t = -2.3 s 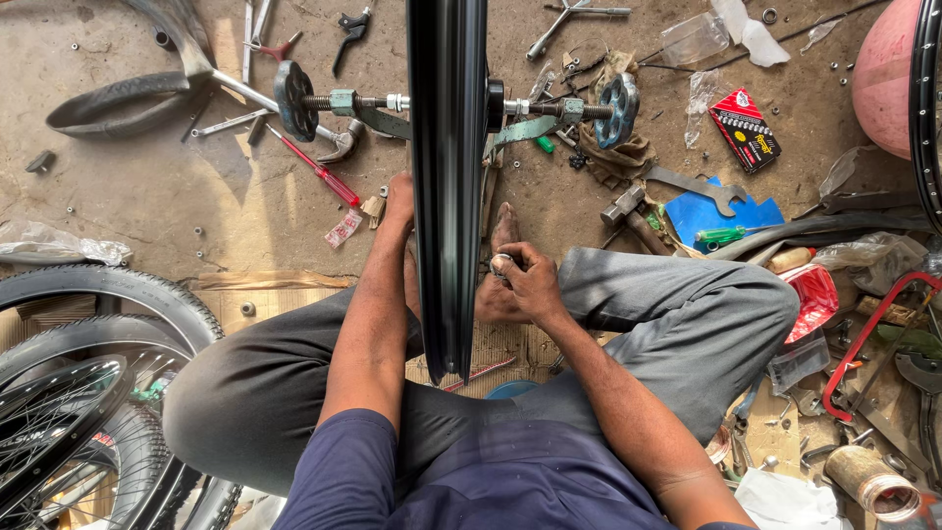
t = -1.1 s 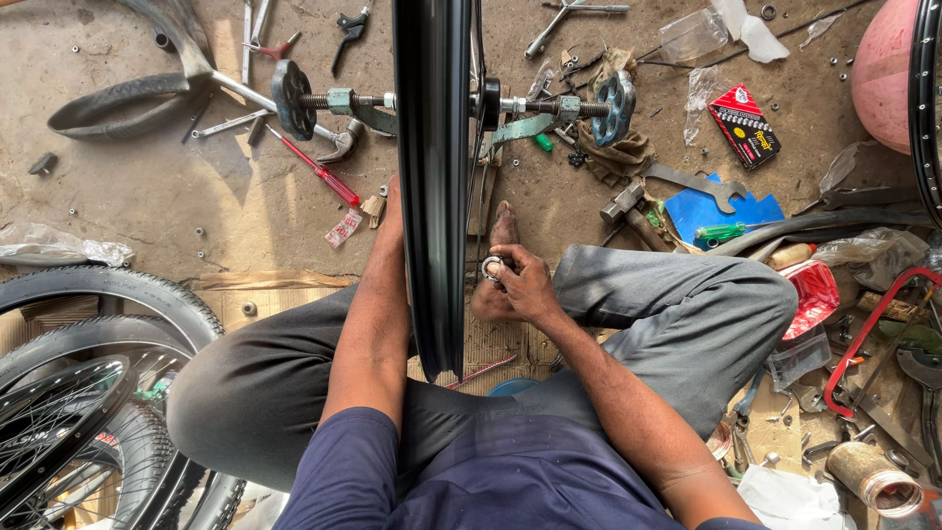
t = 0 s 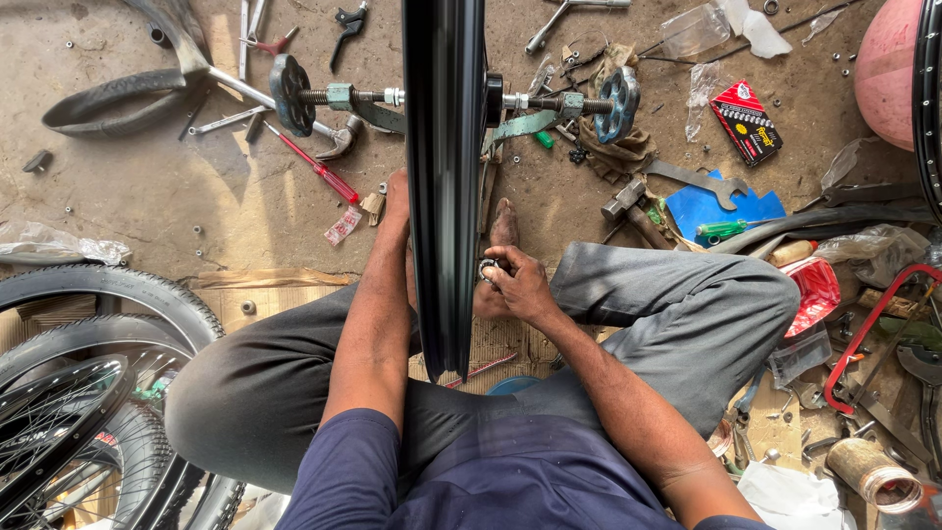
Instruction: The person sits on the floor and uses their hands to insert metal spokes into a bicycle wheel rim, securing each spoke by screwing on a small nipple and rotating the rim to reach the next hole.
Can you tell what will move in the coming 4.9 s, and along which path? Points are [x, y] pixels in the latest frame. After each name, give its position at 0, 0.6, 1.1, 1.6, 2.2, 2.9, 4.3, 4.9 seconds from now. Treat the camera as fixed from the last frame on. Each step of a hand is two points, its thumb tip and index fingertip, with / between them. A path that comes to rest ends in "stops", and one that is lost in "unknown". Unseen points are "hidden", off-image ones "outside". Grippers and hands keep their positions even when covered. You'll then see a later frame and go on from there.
black spoked bicycle wheel: [445, 130] [435, 128] [438, 129] [433, 127] [436, 129] [433, 130] [412, 113] [411, 154]
small round metal spoke wrench: [487, 269] [481, 300] [479, 311] [472, 313] [474, 307] [472, 354] [505, 297] [481, 295]
left hand: [425, 169]/[423, 188] [422, 163]/[431, 175] [439, 173]/[438, 172] [427, 166]/[438, 170] [433, 169]/[437, 175] [419, 161]/[438, 166] [417, 188]/[422, 198] [411, 329]/[440, 334]
right hand: [490, 267]/[484, 258] [483, 300]/[475, 294] [471, 340]/[471, 319] [453, 348]/[460, 322] [456, 328]/[460, 312] [441, 396]/[452, 365] [506, 308]/[493, 289] [490, 307]/[494, 295]

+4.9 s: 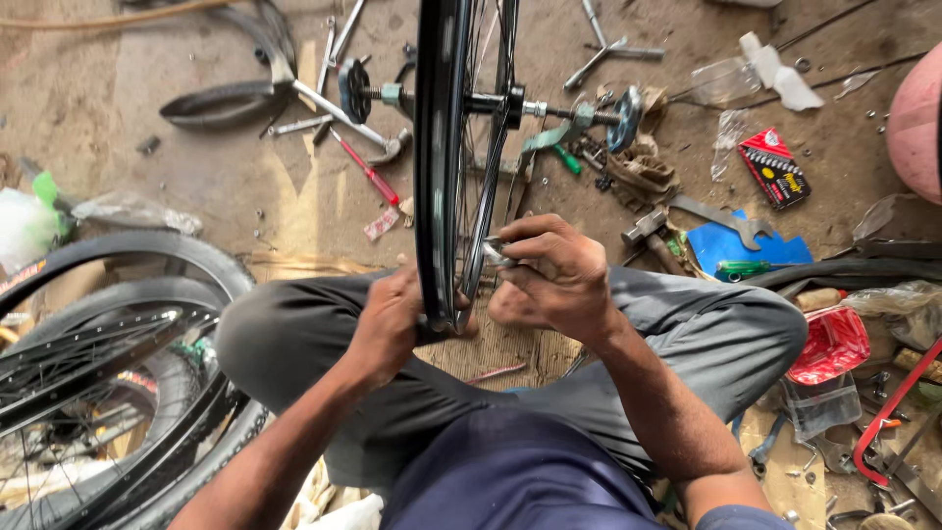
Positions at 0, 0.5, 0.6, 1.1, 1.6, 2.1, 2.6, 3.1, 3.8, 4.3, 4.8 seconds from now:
black spoked bicycle wheel: [453, 125] [438, 90] [468, 77] [457, 79] [462, 81] [467, 82] [475, 94] [462, 83] [462, 96] [471, 91] [462, 94]
small round metal spoke wrench: [496, 252] [466, 120] [469, 120] [483, 117] [499, 114] [508, 101] [517, 88] [530, 19] hidden hidden hidden
left hand: [432, 275]/[457, 288] [416, 101]/[414, 39] [432, 110]/[427, 53] [442, 97]/[430, 35] [446, 103]/[430, 38] [453, 117]/[440, 46] [460, 131]/[443, 64] [430, 134]/[443, 101] [444, 132]/[438, 102] [452, 130]/[444, 103] [449, 123]/[445, 106]
right hand: [503, 266]/[506, 252] [464, 132]/[458, 106] [496, 127]/[492, 73] [461, 123]/[467, 75] [468, 124]/[486, 99] [466, 125]/[473, 66] [466, 44]/[495, 47] [523, 44]/[525, 31] [471, 182]/[451, 148] [444, 174]/[482, 192] [484, 221]/[470, 175]

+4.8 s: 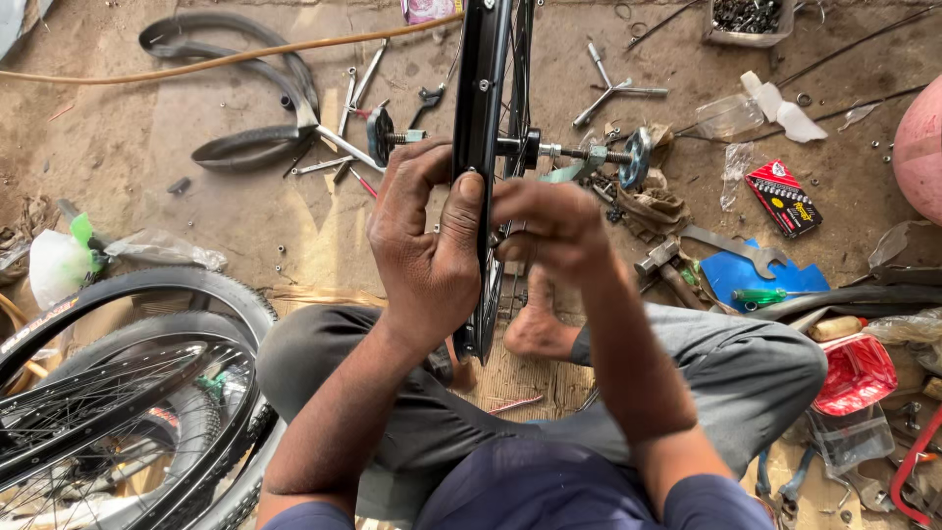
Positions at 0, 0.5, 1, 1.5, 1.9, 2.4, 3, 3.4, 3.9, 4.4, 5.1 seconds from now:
small round metal spoke wrench: hidden [489, 221] [487, 252] [486, 245] [498, 180] hidden hidden hidden hidden hidden hidden
left hand: [470, 174]/[466, 160] [464, 171]/[460, 154] [470, 173]/[462, 190] [463, 179]/[457, 191] [462, 191]/[461, 184] [470, 190]/[462, 159] [465, 191]/[455, 159] [467, 194]/[461, 162] [461, 214]/[461, 192] [467, 185]/[447, 151] [459, 187]/[452, 146]
right hand: [499, 259]/[485, 218] [449, 229]/[478, 208] [473, 265]/[466, 233] [462, 255]/[452, 221] [486, 203]/[501, 179] [498, 232]/[485, 193] [485, 200]/[465, 173] [483, 201]/[479, 169] [501, 233]/[499, 202] [483, 178]/[481, 153] [501, 219]/[485, 182]

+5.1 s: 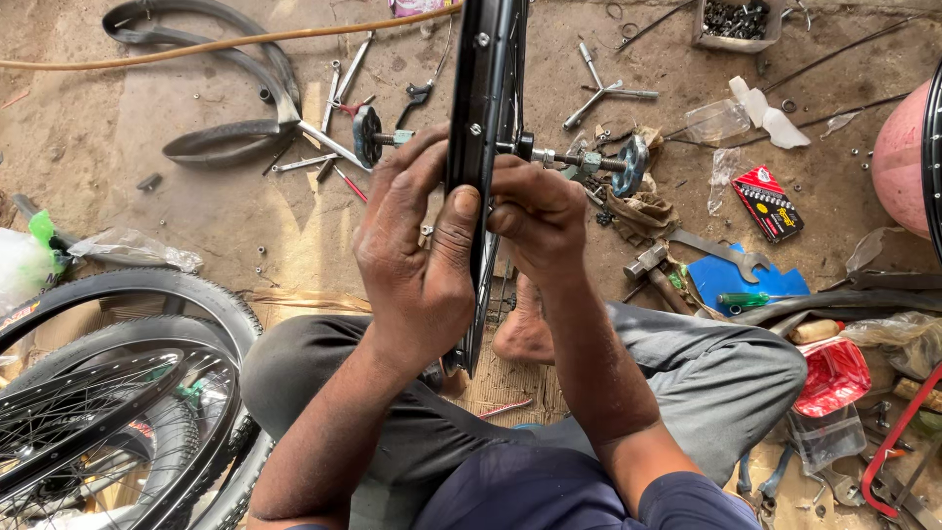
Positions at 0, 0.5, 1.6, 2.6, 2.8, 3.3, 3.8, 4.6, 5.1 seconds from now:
small round metal spoke wrench: hidden hidden hidden hidden hidden hidden hidden [509, 180] [540, 266]
left hand: [464, 191]/[457, 150] [460, 193]/[453, 145] [471, 188]/[463, 152] [464, 190]/[450, 144] [468, 195]/[454, 153] [471, 200]/[458, 154] [477, 200]/[463, 168] [469, 200]/[458, 169] [498, 28]/[490, 6]
right hand: [502, 223]/[486, 186] [464, 173]/[440, 183] [506, 206]/[493, 170] [469, 233]/[463, 159] [443, 219]/[463, 166] [459, 211]/[454, 197] [510, 226]/[483, 190] [486, 215]/[504, 203] [552, 256]/[540, 261]

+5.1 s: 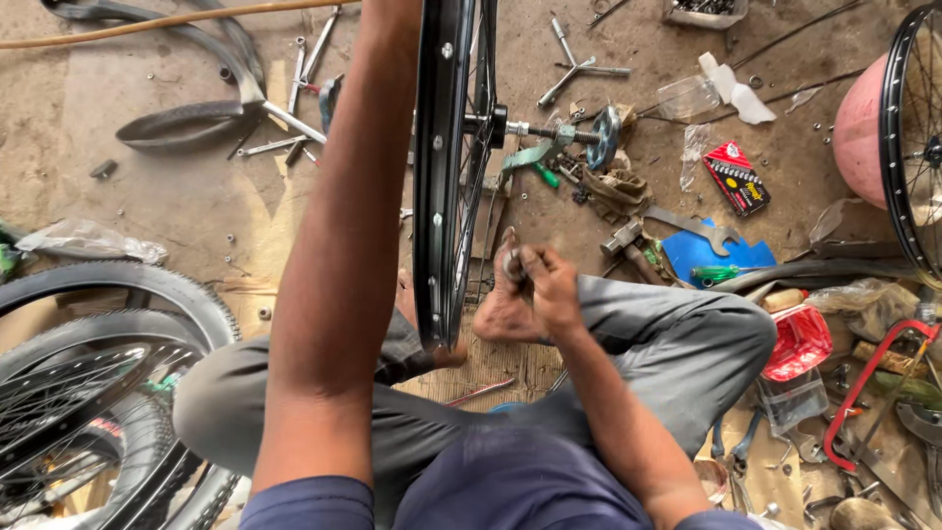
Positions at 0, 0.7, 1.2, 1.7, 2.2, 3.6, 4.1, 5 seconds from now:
black spoked bicycle wheel: [449, 140] [469, 134] [469, 134] [469, 134] [469, 134] [491, 158] [497, 162] [508, 167]
left hand: [460, 24]/[451, 2] [404, 287]/[411, 289] [387, 263]/[383, 264] [396, 268]/[393, 264] [421, 312]/[427, 292] [441, 350]/[443, 322] [440, 344]/[442, 320] [438, 342]/[442, 321]
right hand: [525, 253]/[514, 258] [502, 259]/[500, 250] [508, 229]/[507, 227] [506, 230]/[504, 231] [506, 230]/[504, 231] [507, 228]/[503, 235] [507, 230]/[503, 239] [507, 232]/[503, 243]

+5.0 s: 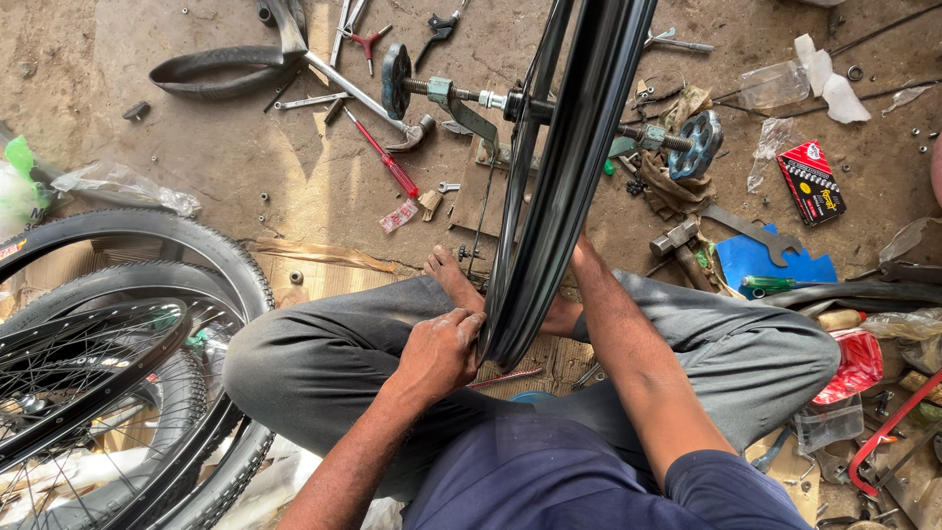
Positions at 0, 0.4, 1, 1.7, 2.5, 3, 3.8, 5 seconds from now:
black spoked bicycle wheel: [568, 135] [573, 135] [573, 137] [553, 138] [555, 138] [553, 136] [548, 130] [496, 120]
left hand: [474, 339]/[479, 315] [475, 339]/[479, 315] [476, 342]/[482, 318] [477, 379]/[469, 341] [477, 363]/[482, 341] [480, 355]/[483, 329] [498, 352]/[493, 337] [507, 372]/[501, 353]
right hand: [551, 200]/[544, 212] [550, 200]/[544, 213] [552, 197]/[544, 213] [553, 186]/[545, 204] [555, 185]/[546, 204] [555, 184]/[547, 204] [545, 183]/[546, 197] [563, 274]/[560, 261]

